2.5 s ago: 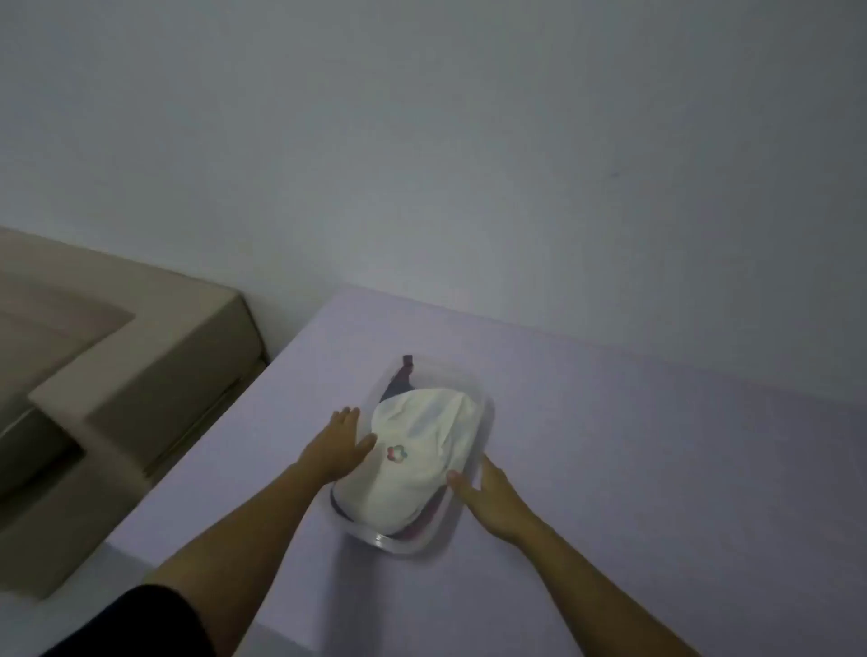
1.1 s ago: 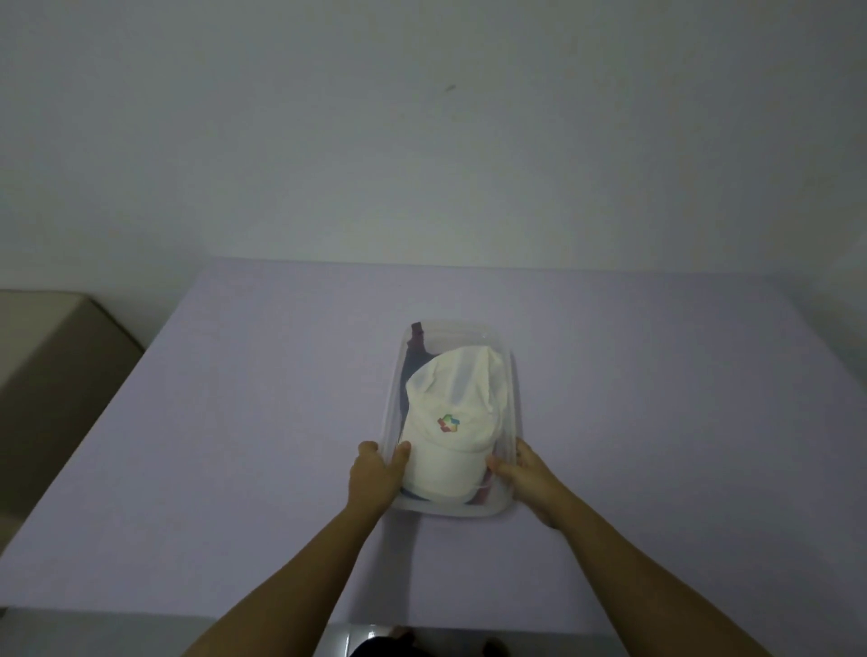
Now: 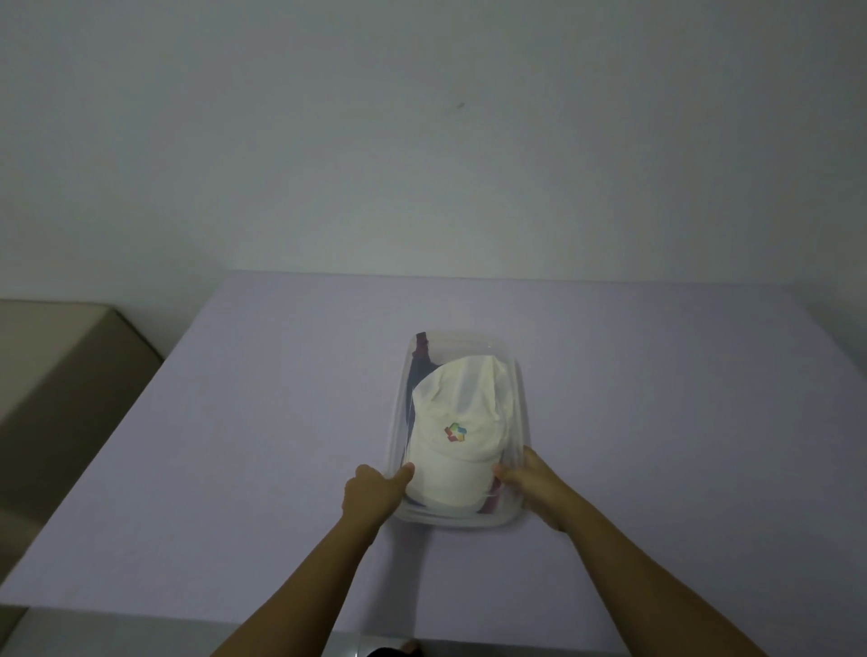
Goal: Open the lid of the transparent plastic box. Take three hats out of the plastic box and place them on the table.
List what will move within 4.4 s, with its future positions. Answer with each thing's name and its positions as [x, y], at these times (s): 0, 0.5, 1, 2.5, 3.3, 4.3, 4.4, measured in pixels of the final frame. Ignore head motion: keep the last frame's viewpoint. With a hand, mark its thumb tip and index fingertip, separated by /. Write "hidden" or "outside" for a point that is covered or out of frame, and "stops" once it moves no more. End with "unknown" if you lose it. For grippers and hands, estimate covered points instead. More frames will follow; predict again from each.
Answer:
transparent plastic lid: [457, 427] [453, 419] [334, 383] [347, 421] stops
white cap with colorful logo: [458, 429] [458, 429] [458, 429] [453, 419] [463, 337] [550, 335] [554, 326]
left hand: [411, 462]/[376, 483] [404, 446]/[394, 435] [268, 428]/[261, 411] [404, 413]/[393, 394] stops
right hand: [482, 463]/[494, 448] [528, 434]/[508, 440] [509, 478]/[525, 437] [446, 515]/[440, 419] [489, 388]/[472, 336] [559, 409]/[542, 357] [533, 406]/[518, 356]

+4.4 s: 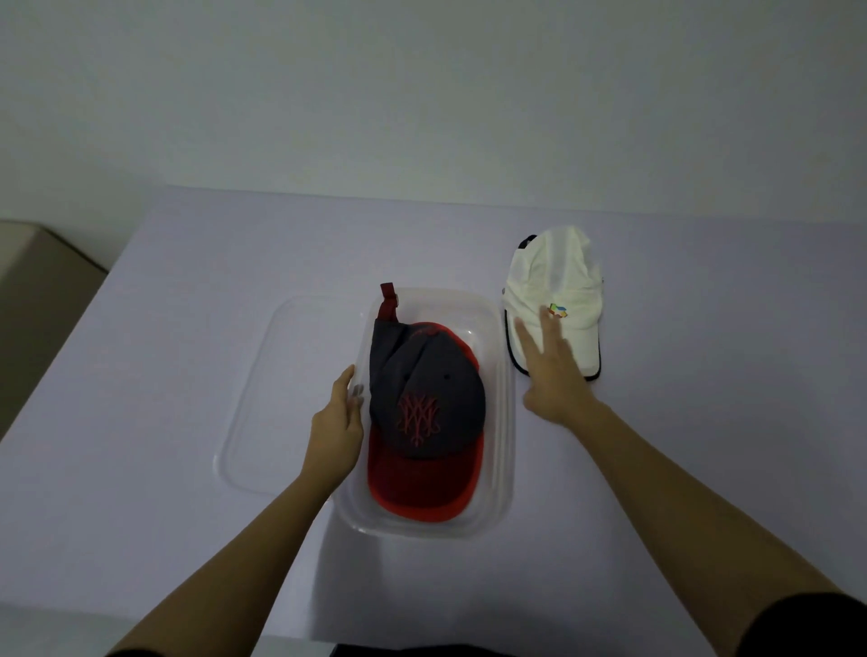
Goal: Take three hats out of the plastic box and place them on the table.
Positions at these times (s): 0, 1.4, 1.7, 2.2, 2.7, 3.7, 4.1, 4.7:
navy cap with maroon brim: [425, 410] [586, 417] [625, 485] [593, 455] [603, 476] stops
red cap with black patch: [425, 512] [425, 512] [425, 512] [425, 512] [431, 416] [414, 434] [836, 429] outside
left hand: [355, 393]/[351, 365] [538, 339]/[555, 372] [558, 423]/[566, 412] [539, 409]/[531, 371] [436, 430]/[390, 402] [371, 384]/[382, 394] [617, 390]/[628, 393] [725, 489]/[688, 439]
right hand: [525, 387]/[512, 323] [601, 515]/[606, 449] [634, 571]/[635, 502] [596, 571]/[574, 474] [471, 477]/[503, 427] [509, 438]/[552, 404] [808, 445]/[766, 426] [806, 482]/[798, 479]

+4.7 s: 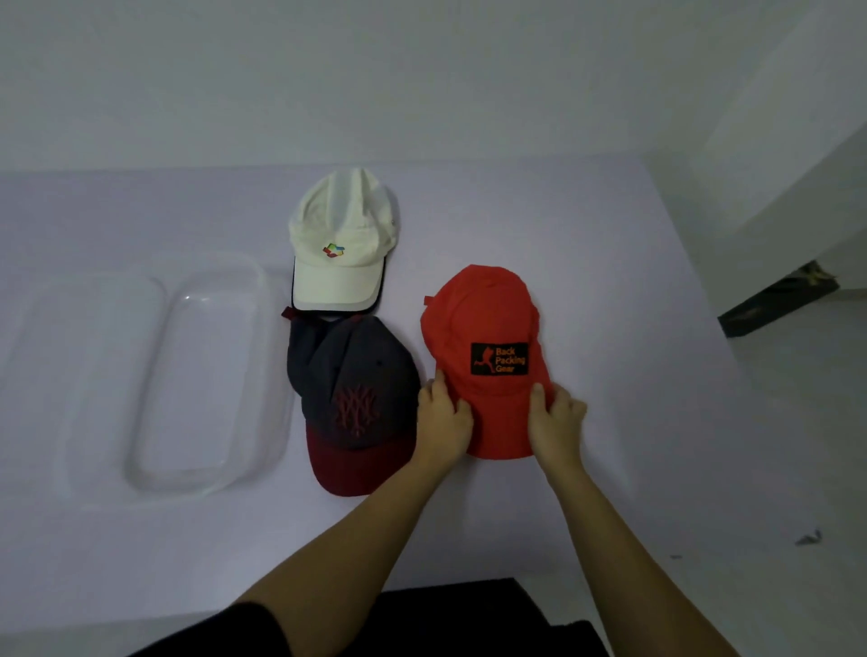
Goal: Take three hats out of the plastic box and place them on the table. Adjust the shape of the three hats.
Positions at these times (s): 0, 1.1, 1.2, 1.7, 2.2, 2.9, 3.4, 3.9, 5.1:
navy cap with maroon brim: [356, 401] [348, 385] [344, 361] [307, 311] [317, 329] [333, 295] [332, 296] [334, 353] [331, 403]
red cap with black patch: [488, 358] [272, 451] stops
left hand: [460, 404]/[440, 364] [331, 466]/[354, 411] [326, 453]/[343, 397] [293, 381]/[252, 322] [307, 406]/[296, 351] [268, 359]/[253, 289] [257, 359]/[257, 292] [242, 259]/[288, 259] [291, 321]/[326, 309]
right hand: [536, 386]/[545, 386] [385, 454]/[405, 381] [382, 429]/[406, 359] [326, 380]/[367, 308] [340, 413]/[355, 327] [402, 369]/[397, 290] [379, 361]/[389, 274] [382, 397]/[353, 340] [357, 282]/[340, 299]

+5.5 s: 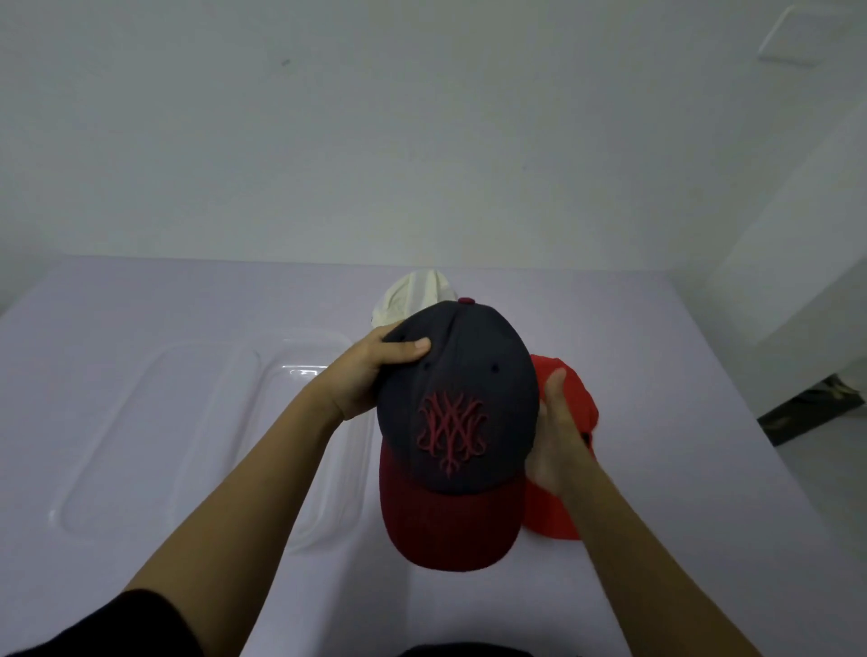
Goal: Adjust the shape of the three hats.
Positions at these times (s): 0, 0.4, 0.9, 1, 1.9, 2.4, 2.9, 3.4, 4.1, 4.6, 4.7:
navy cap with maroon brim: [455, 429] [469, 405] [449, 382] [451, 380] [431, 412] [422, 430] [460, 431] [440, 460] [428, 462] [426, 481] [425, 480]
left hand: [434, 346]/[453, 328] [414, 328]/[439, 337] [381, 352]/[421, 364] [389, 350]/[424, 365] [425, 292]/[420, 324] [488, 336]/[447, 347] [422, 401]/[388, 389] [411, 489]/[404, 472] [394, 447]/[378, 399] [417, 451]/[420, 424] [417, 454]/[424, 426]
right hand: [548, 375]/[478, 370] [517, 395]/[475, 373] [509, 362]/[468, 381] [519, 360]/[475, 378] [506, 384]/[475, 386] [490, 390]/[464, 389] [524, 432]/[485, 432] [441, 497]/[463, 455] [440, 469]/[465, 411] [455, 483]/[435, 458] [453, 484]/[438, 467]

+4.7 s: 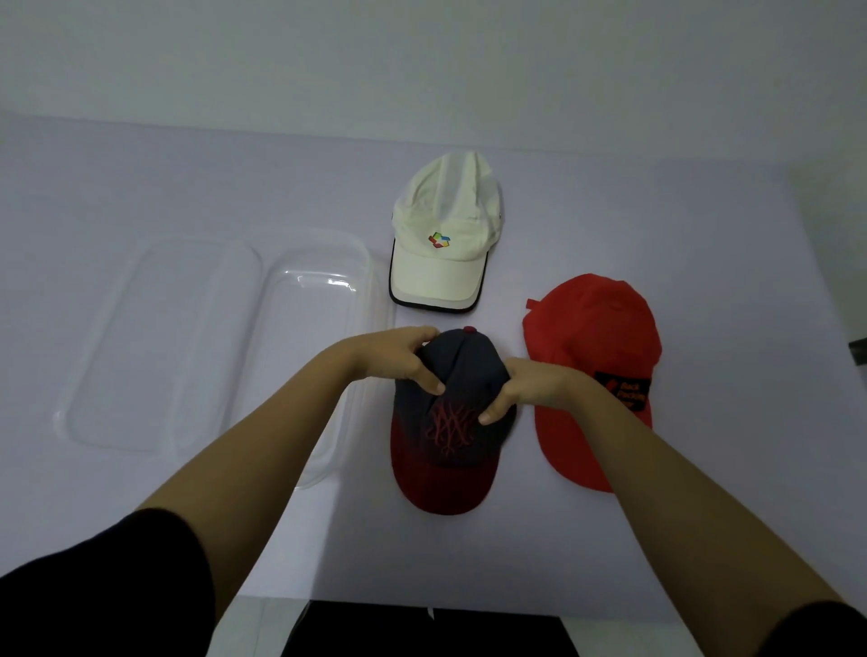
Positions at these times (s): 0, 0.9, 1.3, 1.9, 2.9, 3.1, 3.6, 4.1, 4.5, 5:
navy cap with maroon brim: [450, 419] [449, 404] [450, 403] [475, 413] stops
red cap with black patch: [596, 368] [596, 368] [596, 368] [596, 368] [633, 355] [637, 361] [642, 340] [619, 345] [607, 354] [607, 342]
left hand: [443, 393]/[452, 357] [404, 333]/[400, 342] [397, 346]/[396, 344] [544, 487]/[547, 413] [657, 426]/[616, 366] [648, 426]/[631, 368] [643, 424]/[636, 357] [606, 439]/[589, 351] [624, 442]/[590, 367] [564, 458]/[597, 353]
right hand: [482, 425]/[465, 401] [502, 357]/[511, 362] [492, 355]/[497, 339] [622, 506]/[647, 434] [662, 433]/[708, 379] [660, 434]/[694, 384] [685, 422]/[702, 366] [675, 437]/[713, 366] [636, 440]/[680, 381] [655, 428]/[705, 358]

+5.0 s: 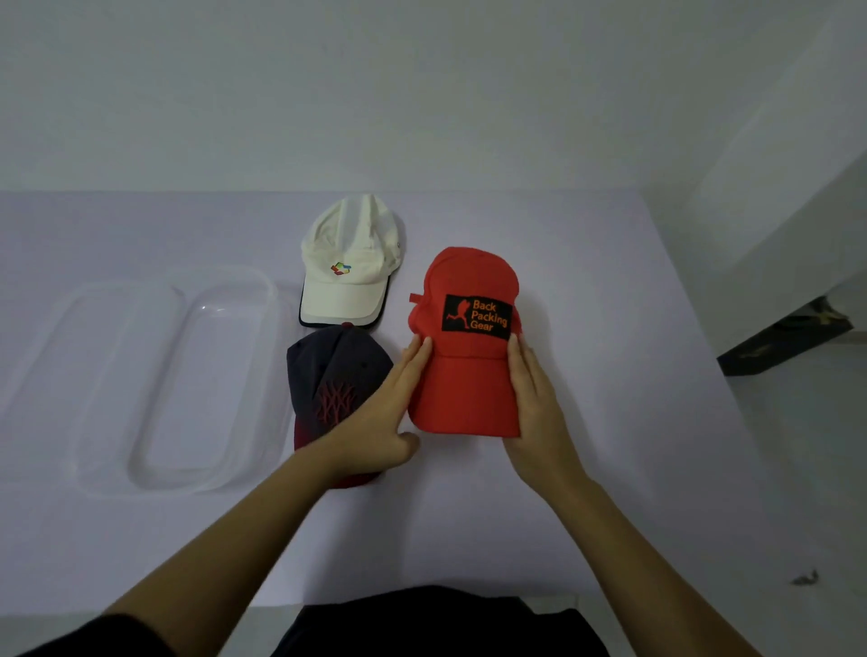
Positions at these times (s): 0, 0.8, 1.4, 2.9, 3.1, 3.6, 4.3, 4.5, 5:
red cap with black patch: [467, 335] [454, 364] [464, 396] [484, 445] [477, 446] [475, 447] [471, 422] stops
left hand: [417, 432]/[432, 336] [446, 281]/[459, 289] [483, 302]/[473, 324] [458, 379]/[471, 395] [454, 377]/[458, 399] [429, 377]/[434, 395] [419, 361]/[425, 356] [406, 385]/[412, 379] [378, 353]/[381, 341]
right hand: [488, 395]/[515, 331] [517, 445]/[497, 367] [504, 382]/[492, 366] [494, 386]/[485, 379] [496, 378]/[484, 392] [526, 401]/[526, 413] [523, 373]/[513, 369] [528, 403]/[522, 394] [517, 355]/[515, 337]

